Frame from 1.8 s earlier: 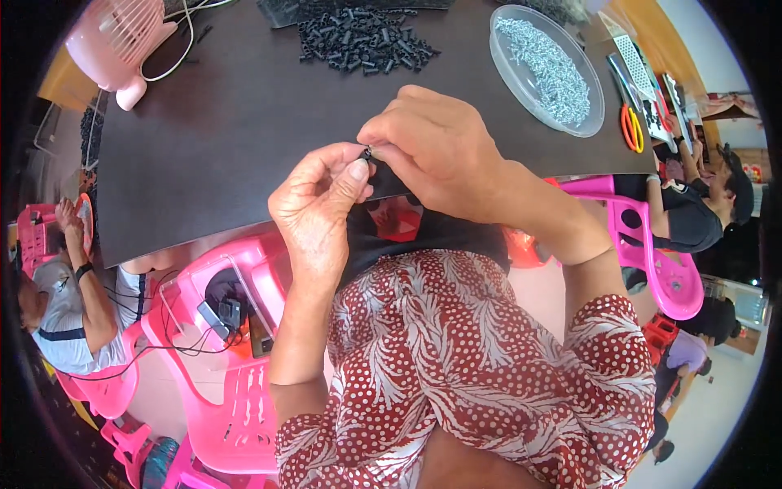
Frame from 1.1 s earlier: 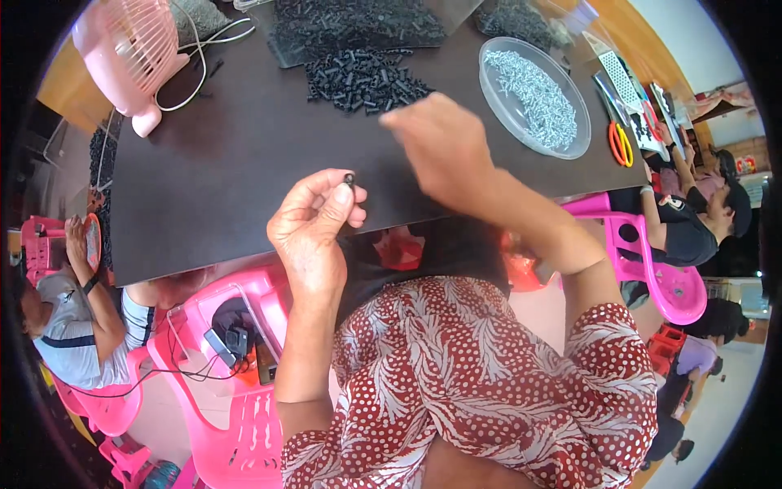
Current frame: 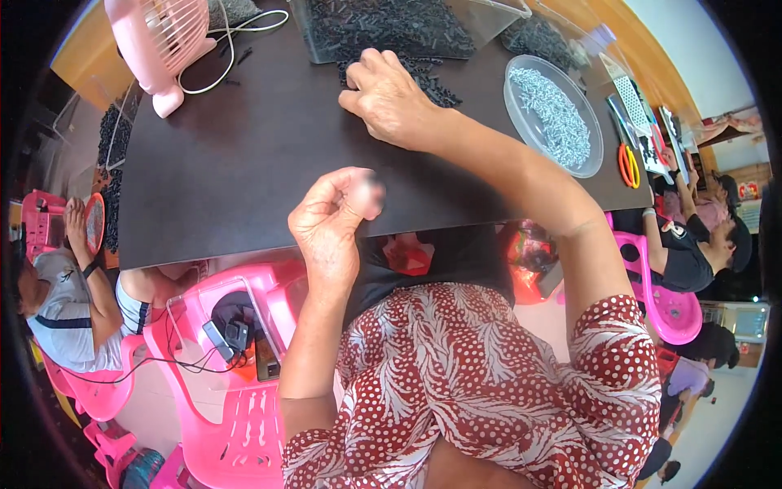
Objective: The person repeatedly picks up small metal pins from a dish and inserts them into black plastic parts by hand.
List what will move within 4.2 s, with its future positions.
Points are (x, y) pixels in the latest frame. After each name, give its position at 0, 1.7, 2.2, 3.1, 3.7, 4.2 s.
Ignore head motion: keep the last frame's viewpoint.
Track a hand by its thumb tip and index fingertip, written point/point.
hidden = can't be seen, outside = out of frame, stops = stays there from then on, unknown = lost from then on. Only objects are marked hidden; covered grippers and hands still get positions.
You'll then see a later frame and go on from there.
black plastic sleeve: hidden (371, 158) (373, 167) (375, 178) (378, 193) (379, 206)
black plastic insert: hidden (378, 146) (376, 159) (376, 171) (377, 179) (376, 194)
right hand: (359, 111)/(359, 105) (393, 150)/(385, 134) (388, 155)/(387, 148) (387, 183)/(384, 170) (379, 204)/(377, 162) (382, 208)/(379, 178)

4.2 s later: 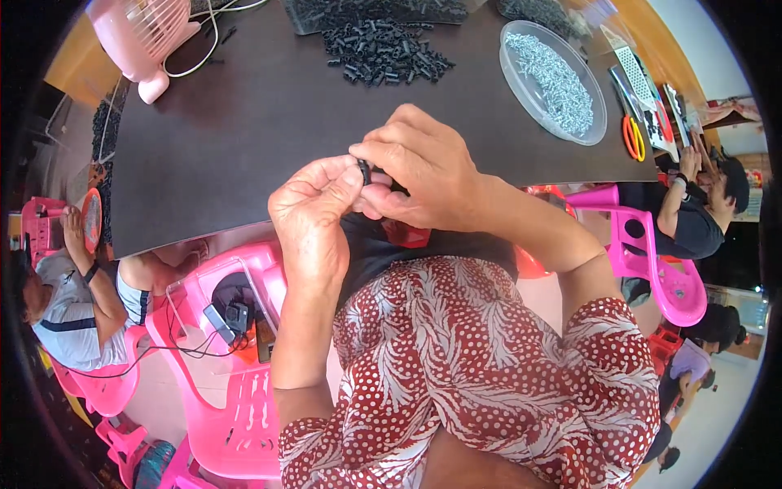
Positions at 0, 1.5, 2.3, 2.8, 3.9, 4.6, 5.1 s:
black plastic sleeve: (365, 176) (373, 190) (444, 108) outside hidden hidden hidden
black plastic sleeve: hidden hidden hidden hidden (360, 127) (387, 154) (382, 171)
left hand: (350, 163)/(363, 161) (355, 185)/(374, 187) (324, 129)/(323, 117) (338, 107)/(339, 91) (360, 132)/(357, 121) (388, 157)/(382, 150) (384, 172)/(379, 165)
right hand: (370, 179)/(362, 146) (377, 188)/(374, 166) (451, 116)/(448, 92) (576, 3)/outside (487, 104)/(487, 92) (489, 117)/(483, 106) (503, 71)/(495, 65)

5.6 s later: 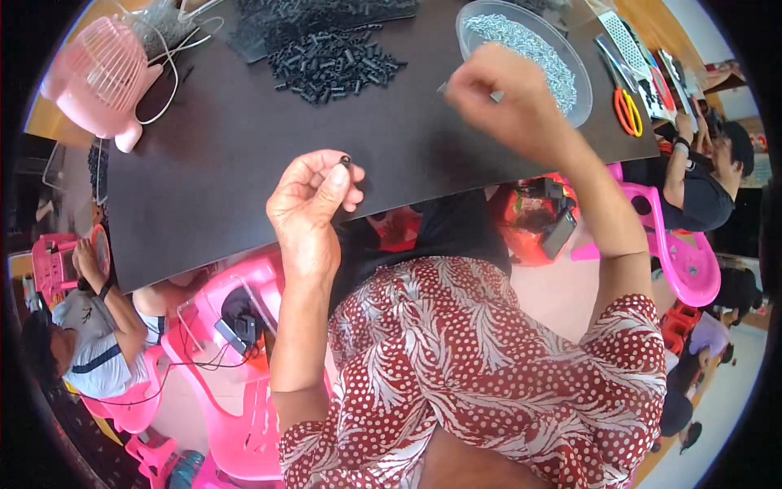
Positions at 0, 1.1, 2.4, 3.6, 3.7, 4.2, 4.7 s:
black plastic sleeve: (346, 161) (344, 167) (287, 170) (307, 165) (311, 166) (327, 174) (339, 171)
small metal pin: (442, 88) (345, 163) (286, 166) hidden hidden hidden hidden
black plastic insert: hidden hidden hidden (310, 150) (308, 157) (321, 169) (326, 169)
left hand: (346, 165)/(344, 157) (341, 172)/(340, 162) (287, 174)/(284, 165) (309, 173)/(304, 159) (313, 174)/(307, 159) (323, 178)/(320, 165) (334, 171)/(336, 163)
right hand: (458, 93)/(467, 91) (366, 160)/(360, 156) (294, 104)/(288, 95) (325, 139)/(320, 135) (323, 146)/(320, 142) (323, 164)/(335, 150) (338, 157)/(338, 144)

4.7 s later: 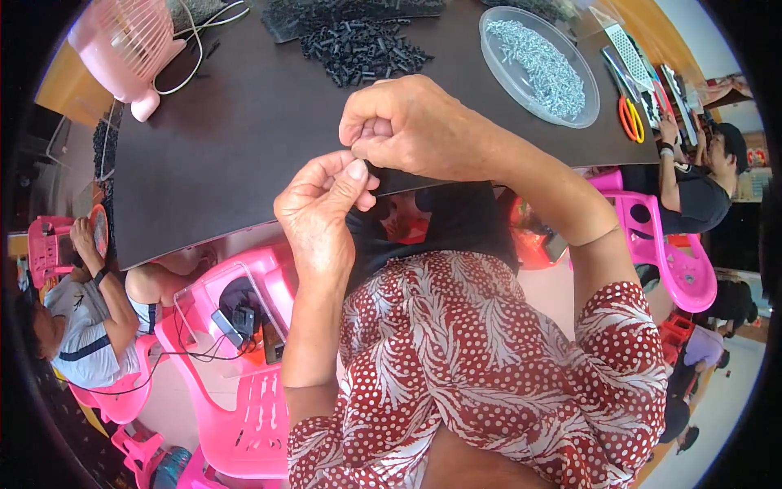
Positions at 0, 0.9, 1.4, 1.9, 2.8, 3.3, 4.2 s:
black plastic sleeve: (362, 161) (367, 176) (373, 182) (362, 170) (369, 184) stops
black plastic insert: (352, 158) (362, 159) (368, 164) (360, 158) (370, 170) stops
left hand: (357, 161)/(358, 154) (352, 167)/(365, 157) (357, 171)/(370, 167) (359, 169)/(365, 161) (366, 186)/(369, 172) (369, 178)/(374, 170) (351, 166)/(374, 167)
right hand: (363, 148)/(363, 135) (372, 186)/(367, 143) (377, 187)/(370, 149) (371, 185)/(361, 141) (383, 169)/(384, 165) (383, 170)/(375, 158) (377, 190)/(372, 147)

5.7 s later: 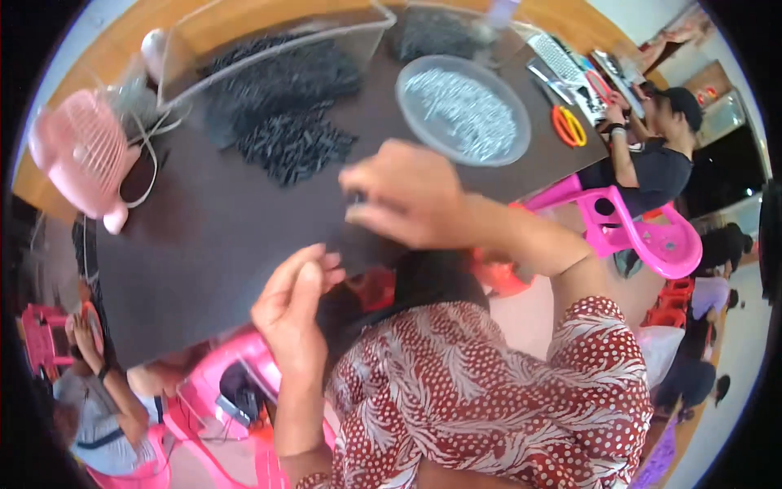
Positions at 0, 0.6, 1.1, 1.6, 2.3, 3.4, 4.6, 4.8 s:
black plastic sleeve: hidden hidden (254, 158) (262, 216) (310, 243) (324, 246) stops
left hand: (311, 263)/(318, 247) (241, 194)/(238, 180) (246, 167)/(252, 151) (256, 214)/(257, 199) (305, 243)/(289, 225) (323, 252)/(319, 240) stops
right hand: (362, 210)/(350, 181) (474, 7)/(483, 6) (440, 75)/(441, 63) (325, 202)/(317, 183) (322, 240)/(310, 228) (433, 112)/(431, 112) (340, 237)/(329, 234) (337, 247)/(330, 234)

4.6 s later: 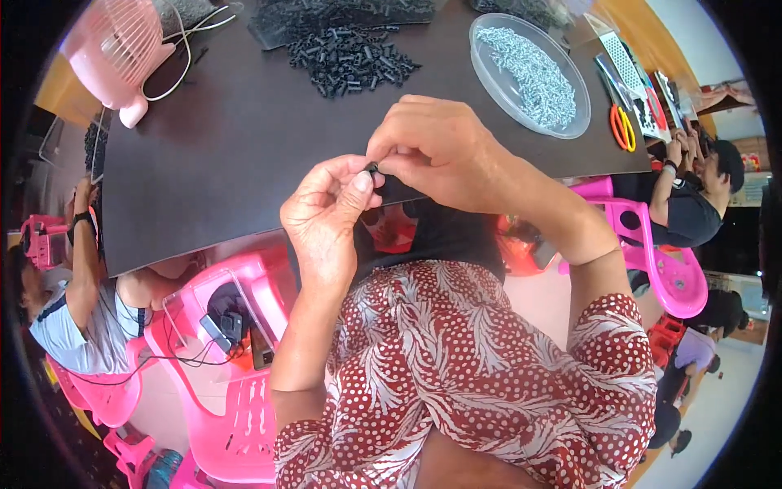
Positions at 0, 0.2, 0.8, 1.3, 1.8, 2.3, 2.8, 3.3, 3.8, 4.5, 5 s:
black plastic sleeve: (371, 169) (369, 165) (343, 165) (340, 165) (321, 159) (325, 160) (331, 167) (343, 169) (347, 175) (355, 176) (362, 186)
small metal pin: (379, 164) (371, 160) (343, 161) (340, 161) (320, 155) (324, 156) (330, 164) hidden hidden hidden hidden
black plastic insert: hidden hidden hidden (334, 89) (337, 127) (341, 158) (349, 172) (352, 148) (349, 163) (353, 170) (359, 173)
left hand: (367, 174)/(364, 157) (363, 171)/(361, 157) (344, 172)/(341, 158) (338, 170)/(335, 157) (320, 167)/(317, 153) (323, 168)/(320, 154) (329, 176)/(325, 162) (344, 176)/(335, 157) (347, 180)/(337, 164) (347, 177)/(348, 169) (346, 175)/(350, 171)
right hand: (387, 160)/(379, 153) (380, 171)/(379, 154) (407, 102)/(398, 87) (345, 94)/(339, 83) (350, 128)/(348, 116) (360, 161)/(352, 148) (367, 171)/(352, 161) (360, 151)/(351, 136) (363, 166)/(353, 150) (368, 170)/(360, 161) (360, 200)/(352, 154)

